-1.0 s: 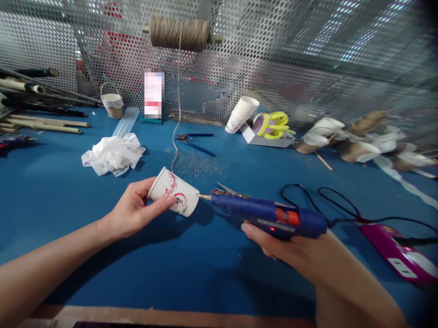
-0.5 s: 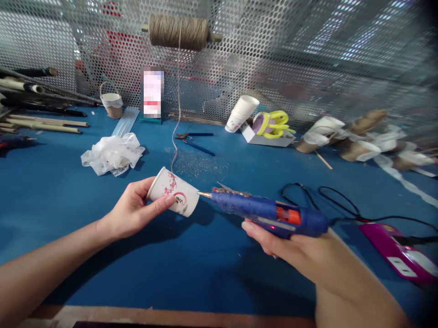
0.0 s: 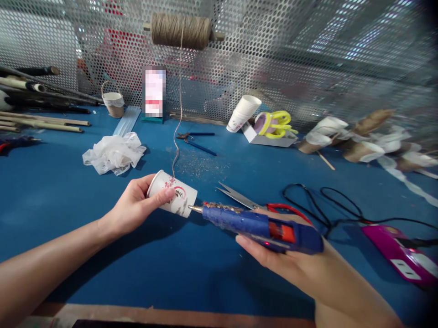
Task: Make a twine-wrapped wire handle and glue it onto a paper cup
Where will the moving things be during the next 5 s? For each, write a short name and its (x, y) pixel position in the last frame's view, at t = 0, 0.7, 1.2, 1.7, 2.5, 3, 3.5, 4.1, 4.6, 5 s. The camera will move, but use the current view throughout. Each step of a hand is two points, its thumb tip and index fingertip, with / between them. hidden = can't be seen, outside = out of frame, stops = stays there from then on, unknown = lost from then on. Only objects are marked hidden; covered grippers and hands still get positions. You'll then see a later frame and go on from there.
white paper cup with pink print: (172, 194) (174, 195) (173, 194) (174, 194) (173, 195) (176, 196) (172, 184) (154, 195) (161, 195) (170, 209)
blue hot glue gun: (261, 228) (270, 220) (266, 214) (270, 221) (270, 224) (270, 202) (255, 163) (252, 168) stops
strand of jute twine: (181, 120) (181, 120) (181, 120) (181, 120) (181, 120) (181, 120) (181, 120) (176, 110) (196, 113) hidden
left hand: (175, 191)/(177, 188) (176, 199)/(179, 194) (175, 199)/(178, 195) (175, 201)/(178, 196) (175, 200)/(178, 195) (175, 203)/(178, 198) (172, 194)/(172, 185) (152, 177)/(149, 181) (161, 177)/(157, 182) (176, 193)/(171, 196)
right hand: (243, 239)/(243, 220) (245, 231)/(250, 234) (244, 228)/(246, 230) (247, 227)/(263, 253) (247, 233)/(246, 222) (248, 216)/(251, 225) (251, 159)/(251, 173) (179, 162)/(166, 157) (201, 171)/(199, 174) (206, 233)/(204, 239)

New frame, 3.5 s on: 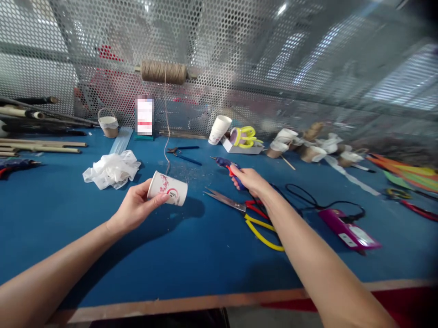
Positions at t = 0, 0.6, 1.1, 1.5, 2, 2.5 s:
white paper cup with pink print: (168, 190) (155, 198) (160, 199) (168, 210) stops
strand of jute twine: (168, 132) (168, 133) (184, 142) (185, 170) (186, 173) (194, 174)
left hand: (169, 196)/(168, 191) (153, 184)/(150, 188) (159, 184)/(156, 189) (172, 196)/(168, 200) (174, 202)/(174, 193) (175, 220)/(176, 204)
right hand: (229, 166)/(230, 178) (172, 172)/(160, 170) (190, 177)/(188, 179) (198, 223)/(197, 228) (192, 220)/(187, 223) (193, 221)/(190, 224)

